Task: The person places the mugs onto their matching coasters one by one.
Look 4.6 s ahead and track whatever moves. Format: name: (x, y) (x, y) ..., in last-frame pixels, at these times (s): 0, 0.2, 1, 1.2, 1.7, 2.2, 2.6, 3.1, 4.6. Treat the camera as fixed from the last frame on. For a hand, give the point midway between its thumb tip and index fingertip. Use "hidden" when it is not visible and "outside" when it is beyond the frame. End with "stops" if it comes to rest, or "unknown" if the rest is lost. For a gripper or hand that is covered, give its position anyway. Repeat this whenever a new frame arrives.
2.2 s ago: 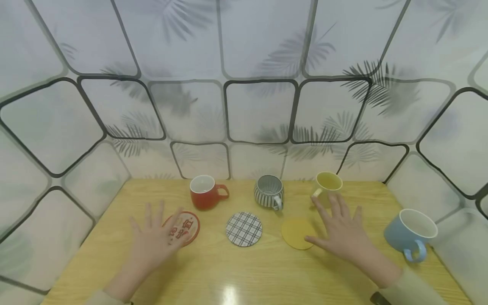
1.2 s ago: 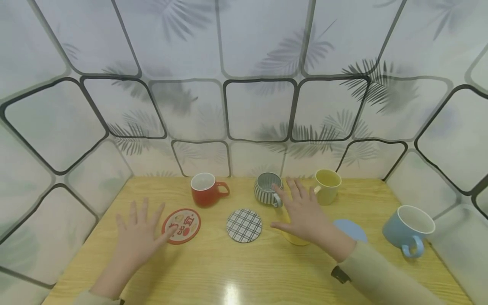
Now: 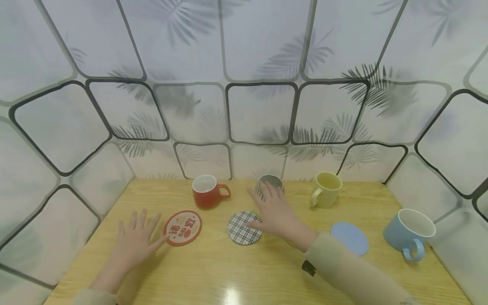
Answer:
right hand: (246, 205) (244, 205) (239, 199) (237, 198) (231, 197) (226, 198) (223, 196) (220, 192) (222, 197)

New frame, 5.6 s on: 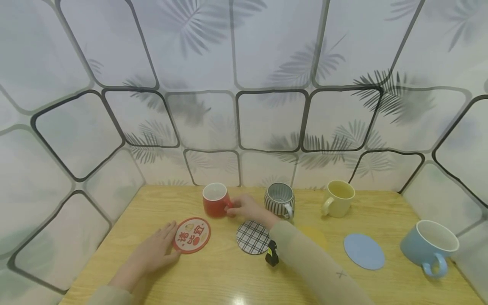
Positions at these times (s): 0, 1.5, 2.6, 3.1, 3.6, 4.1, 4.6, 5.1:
red mug: (217, 201) (215, 203) (206, 206) (202, 212) (199, 215) (195, 220) (193, 223) (192, 225)
right hand: (227, 212) (212, 216) (199, 223) (194, 229) (190, 233) (187, 237) (186, 244) (184, 249)

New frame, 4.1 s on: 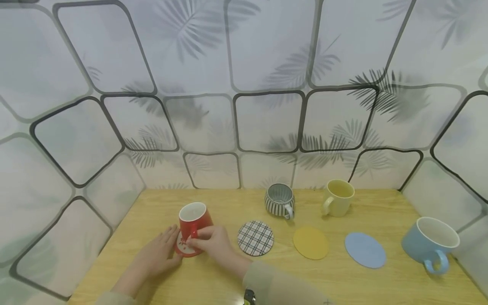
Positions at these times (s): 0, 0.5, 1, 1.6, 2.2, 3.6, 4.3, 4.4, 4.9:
left hand: (182, 241) (181, 240) (182, 242) (182, 240) (181, 243) (180, 242) (174, 235) (172, 233) (171, 225)
right hand: (187, 239) (186, 246) (184, 251) (180, 247) (178, 246) (181, 246) (193, 237) (195, 235) (204, 221)

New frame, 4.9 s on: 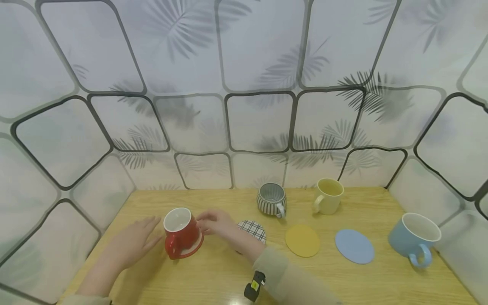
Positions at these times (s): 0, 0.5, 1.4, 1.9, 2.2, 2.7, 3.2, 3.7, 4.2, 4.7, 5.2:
left hand: (162, 227) (173, 218) (196, 220) (204, 223) (209, 225) (215, 230) (221, 234) (225, 237) (227, 240) (230, 240) (233, 237)
right hand: (197, 222) (207, 212) (224, 203) (236, 198) (241, 197) (253, 193) (264, 194) (274, 193) (283, 196) (289, 199) (291, 203)

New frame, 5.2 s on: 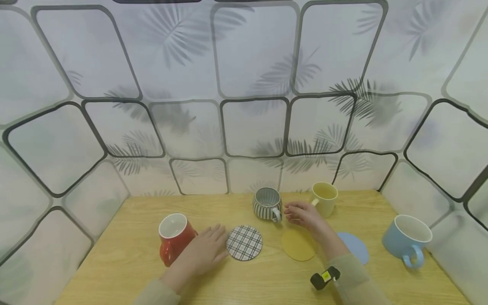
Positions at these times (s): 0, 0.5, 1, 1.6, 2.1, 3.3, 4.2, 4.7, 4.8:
right hand: (287, 206) (285, 211) (284, 212) (280, 212) (277, 215) (272, 217) stops

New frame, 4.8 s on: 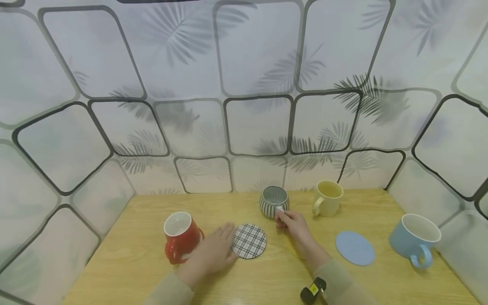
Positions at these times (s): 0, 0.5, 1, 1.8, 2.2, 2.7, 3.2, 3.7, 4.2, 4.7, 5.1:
black-and-white striped mug: (274, 202) (272, 203) (269, 207) (265, 212) (261, 215) (255, 221) (251, 226) (251, 229) stops
right hand: (275, 215) (273, 216) (270, 219) (265, 227) (259, 232) (253, 240) (248, 242) (246, 246) (241, 251) stops

